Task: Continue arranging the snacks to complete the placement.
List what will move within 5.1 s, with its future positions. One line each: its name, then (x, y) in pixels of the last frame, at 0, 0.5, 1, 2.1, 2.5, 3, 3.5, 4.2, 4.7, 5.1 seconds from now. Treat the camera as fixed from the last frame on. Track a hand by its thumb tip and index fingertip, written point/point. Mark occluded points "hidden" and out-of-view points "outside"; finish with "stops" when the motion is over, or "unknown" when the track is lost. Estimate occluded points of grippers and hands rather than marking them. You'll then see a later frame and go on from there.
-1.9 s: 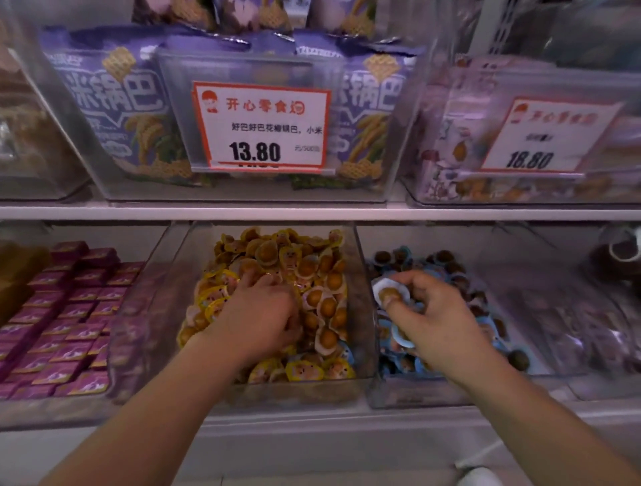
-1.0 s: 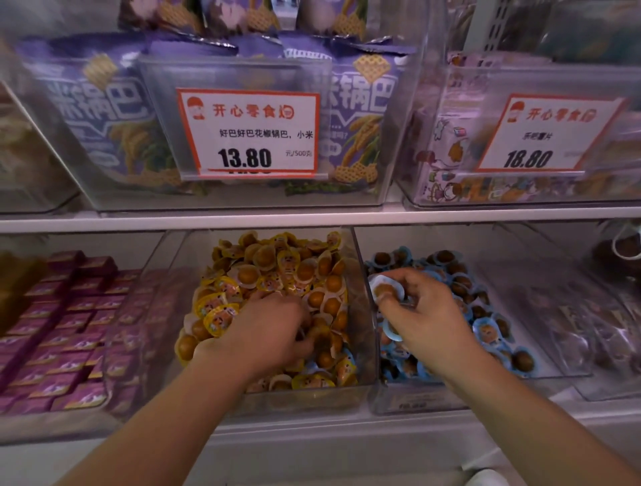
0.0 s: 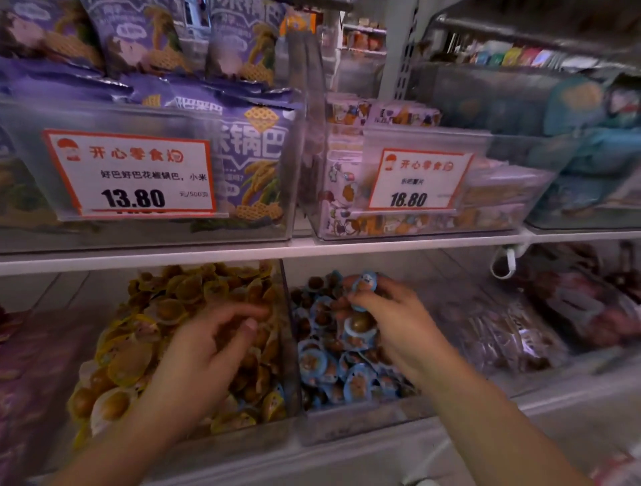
blue-wrapped round snack: hidden hidden hidden hidden (220, 366) (200, 335) (306, 317) (302, 329) (298, 326) (297, 321)
blue-wrapped round snack: hidden hidden hidden hidden hidden (216, 415) (216, 415) (216, 415) (216, 418) (227, 395)
left hand: (258, 321)/(271, 312) (233, 402)/(238, 386) (221, 413)/(252, 385) (238, 411)/(247, 392) (229, 382)/(225, 379) (215, 345)/(225, 312) (228, 425)/(239, 401) (239, 413)/(232, 395) (235, 424)/(241, 401) (227, 397)/(230, 375)
right hand: (348, 294)/(341, 288) (313, 313)/(303, 311) (267, 331)/(253, 330) (263, 330)/(248, 333) (262, 331)/(247, 334) (179, 335)/(203, 286) (302, 290)/(289, 296) (294, 308)/(283, 311) (289, 307)/(277, 310) (287, 307)/(274, 310)

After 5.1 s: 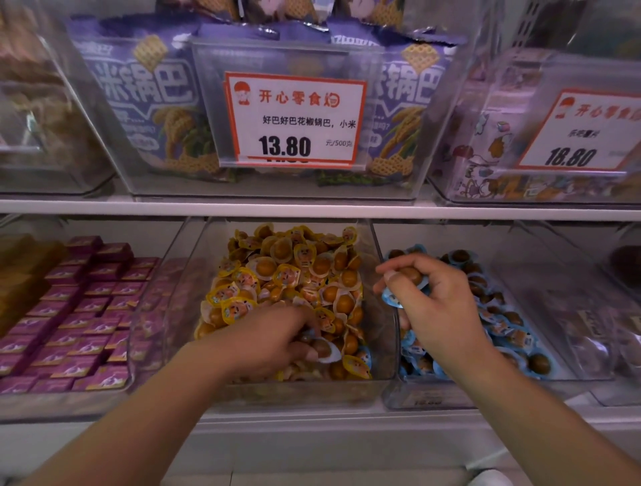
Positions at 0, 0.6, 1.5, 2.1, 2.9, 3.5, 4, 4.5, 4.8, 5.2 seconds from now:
blue-wrapped round snack: (322, 349) (391, 274) hidden hidden hidden hidden hidden hidden hidden hidden
blue-wrapped round snacks: hidden hidden hidden hidden (352, 322) (358, 335) (348, 321) (321, 260) (364, 252) hidden
left hand: (319, 351)/(320, 332) (406, 283)/(415, 238) (305, 286)/(330, 277) (327, 348)/(332, 335) (343, 342)/(317, 335) (371, 366)/(367, 320) (354, 333)/(365, 319) (334, 269)/(325, 237) (377, 322)/(367, 258) (321, 316)/(333, 303)
right hand: (388, 272)/(377, 273) (387, 242)/(355, 248) (504, 251)/(486, 262) (399, 284)/(385, 286) (392, 288)/(381, 290) (391, 287)/(381, 291) (392, 285)/(380, 287) (322, 261)/(315, 252) (345, 264)/(338, 255) (450, 268)/(461, 244)

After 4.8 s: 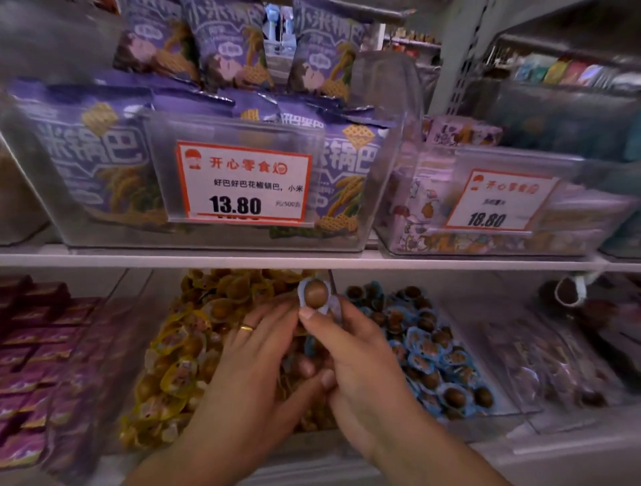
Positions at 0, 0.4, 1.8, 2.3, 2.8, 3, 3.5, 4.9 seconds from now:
blue-wrapped round snacks: hidden hidden hidden (213, 343) (212, 341) (213, 341) (209, 336) (270, 359)
left hand: (329, 370)/(320, 304) (277, 361)/(290, 345) (277, 391)/(289, 365) (212, 351)/(219, 324) (211, 344)/(220, 323) (211, 344)/(219, 320) (211, 337)/(217, 315) (263, 349)/(262, 353)
right hand: (299, 311)/(292, 301) (402, 306)/(412, 283) (266, 380)/(250, 354) (253, 351)/(260, 337) (251, 363)/(259, 329) (251, 350)/(274, 319) (247, 363)/(274, 341) (254, 333)/(268, 300)

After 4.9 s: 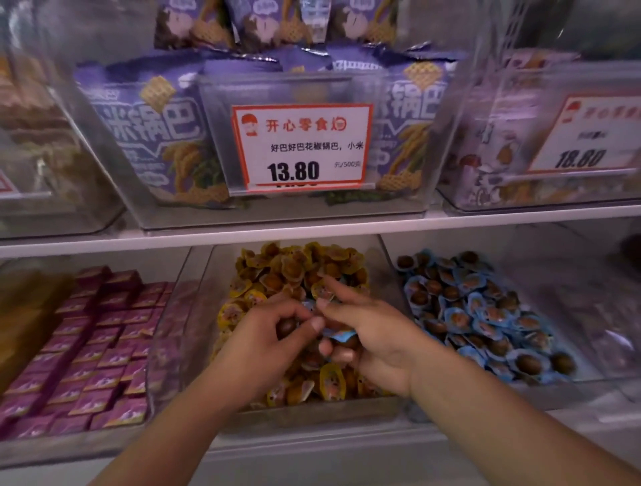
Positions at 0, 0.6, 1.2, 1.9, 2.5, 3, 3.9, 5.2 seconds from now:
blue-wrapped round snacks: (330, 329) (362, 330) (405, 333) hidden hidden hidden hidden hidden
blue-wrapped round snacks: hidden (325, 315) (325, 315) (325, 315) (287, 311) (266, 298) (370, 290) hidden
left hand: (323, 320)/(323, 323) (304, 328)/(300, 298) (397, 311)/(378, 250) (313, 336)/(314, 305) (285, 309)/(299, 295) (272, 294)/(288, 283) (371, 300)/(369, 248) (346, 332)/(338, 308)
right hand: (313, 305)/(321, 273) (342, 349)/(344, 350) (367, 282)/(353, 278) (384, 250)/(371, 238) (308, 339)/(299, 302) (308, 317)/(297, 297) (354, 276)/(341, 278) (380, 287)/(375, 255)

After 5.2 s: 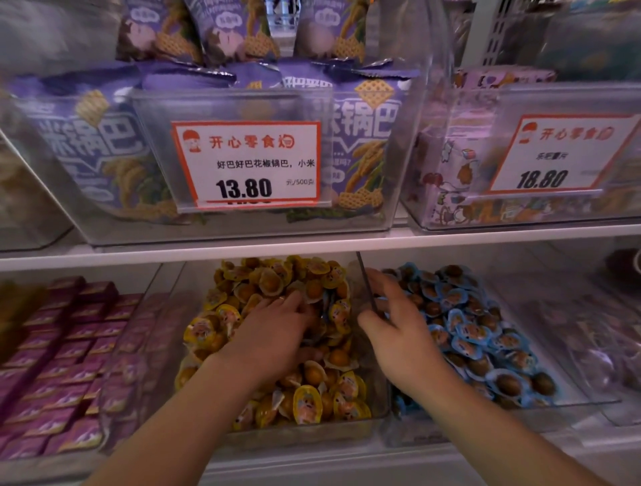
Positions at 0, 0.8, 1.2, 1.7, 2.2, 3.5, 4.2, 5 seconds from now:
blue-wrapped round snacks: hidden hidden hidden (277, 305) (207, 325) (262, 323) (375, 318) hidden
left hand: (322, 349)/(316, 323) (330, 317)/(337, 283) (337, 315)/(338, 297) (292, 302)/(300, 298) (225, 318)/(228, 309) (272, 303)/(275, 304) (381, 322)/(358, 261) (284, 354)/(283, 354)
right hand: (354, 304)/(347, 272) (357, 305)/(351, 272) (358, 306)/(351, 269) (357, 303)/(356, 265) (291, 330)/(300, 314) (282, 311)/(261, 315) (360, 271)/(352, 269) (332, 301)/(309, 287)

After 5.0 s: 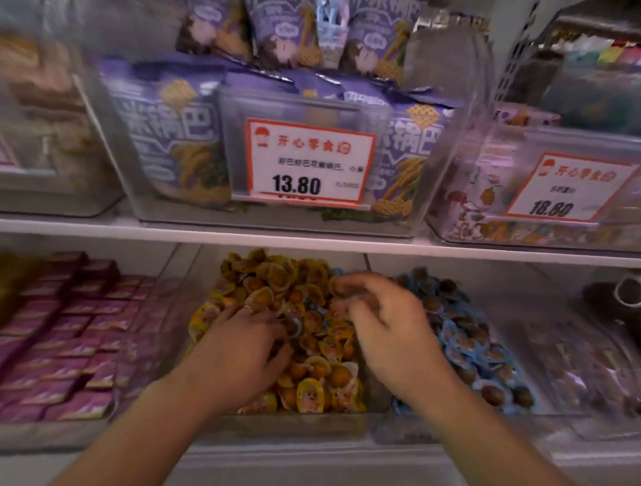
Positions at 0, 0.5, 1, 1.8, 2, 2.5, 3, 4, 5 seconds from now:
blue-wrapped round snack: hidden hidden hidden hidden hidden hidden hidden (238, 318) (283, 305)
blue-wrapped round snacks: hidden hidden hidden hidden (310, 370) (311, 368) (308, 341) (309, 333) (337, 321)
left hand: (292, 345)/(286, 346) (267, 337)/(265, 303) (288, 347)/(242, 293) (254, 336)/(255, 280) (241, 336)/(245, 278) (227, 294)/(244, 268) (249, 324)/(245, 328) (269, 321)/(269, 308) (287, 309)/(291, 295)
right hand: (349, 297)/(327, 283) (313, 262)/(316, 275) (293, 281)/(286, 300) (300, 292)/(279, 308) (312, 332)/(287, 321) (294, 373)/(282, 326) (311, 342)/(291, 323) (298, 309)/(294, 314) (339, 312)/(322, 296)

